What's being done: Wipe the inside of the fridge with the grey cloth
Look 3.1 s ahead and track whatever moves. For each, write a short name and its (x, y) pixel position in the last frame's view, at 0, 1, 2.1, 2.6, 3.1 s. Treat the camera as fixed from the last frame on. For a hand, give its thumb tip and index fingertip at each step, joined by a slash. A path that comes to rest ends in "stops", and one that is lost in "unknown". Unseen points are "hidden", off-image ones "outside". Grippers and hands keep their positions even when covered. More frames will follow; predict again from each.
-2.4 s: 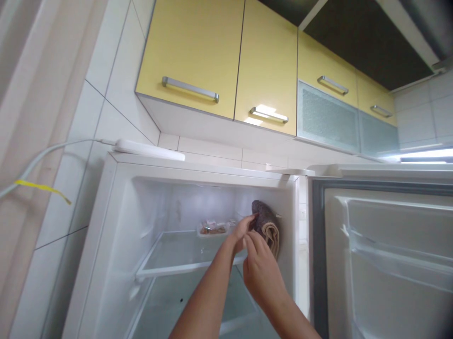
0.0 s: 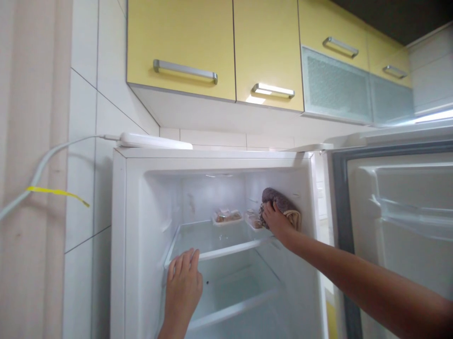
grey patterned cloth: (282, 207) (277, 193) (252, 195) (265, 201) (259, 205)
right hand: (268, 219)/(259, 214) (267, 203)/(262, 194) (240, 194)/(235, 191) (253, 205)/(251, 203) (264, 189)/(253, 194)

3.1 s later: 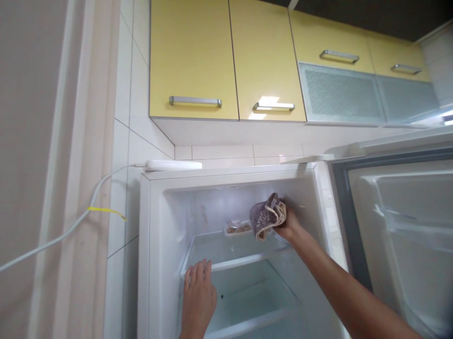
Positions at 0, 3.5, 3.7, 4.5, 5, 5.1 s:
grey patterned cloth: (268, 216) (197, 212) (199, 198) (204, 196) (198, 202) (200, 198)
left hand: (206, 281)/(211, 264) (185, 204)/(193, 190) (182, 188)/(197, 174) (192, 189)/(202, 179) (180, 193)/(189, 179) (182, 191)/(192, 176)
right hand: (272, 200)/(262, 205) (219, 218)/(209, 208) (252, 188)/(248, 171) (263, 181)/(262, 164) (264, 182)/(261, 164) (267, 182)/(262, 165)

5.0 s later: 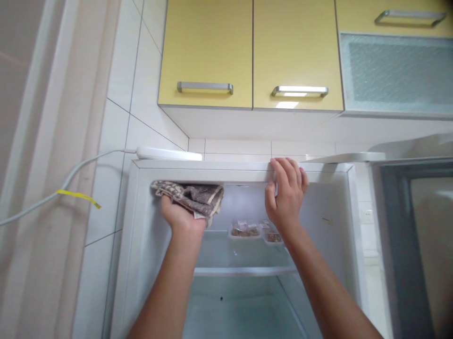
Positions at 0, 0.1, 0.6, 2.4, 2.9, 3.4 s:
grey patterned cloth: (191, 198) (192, 194) (241, 195) (285, 196) (272, 193) (263, 192)
left hand: (171, 185)/(183, 171) (171, 183)/(185, 168) (225, 183)/(237, 174) (269, 184)/(282, 174) unknown
right hand: (271, 184)/(269, 161) (275, 184)/(270, 161) (307, 193)/(313, 168) (306, 204)/(316, 179) stops

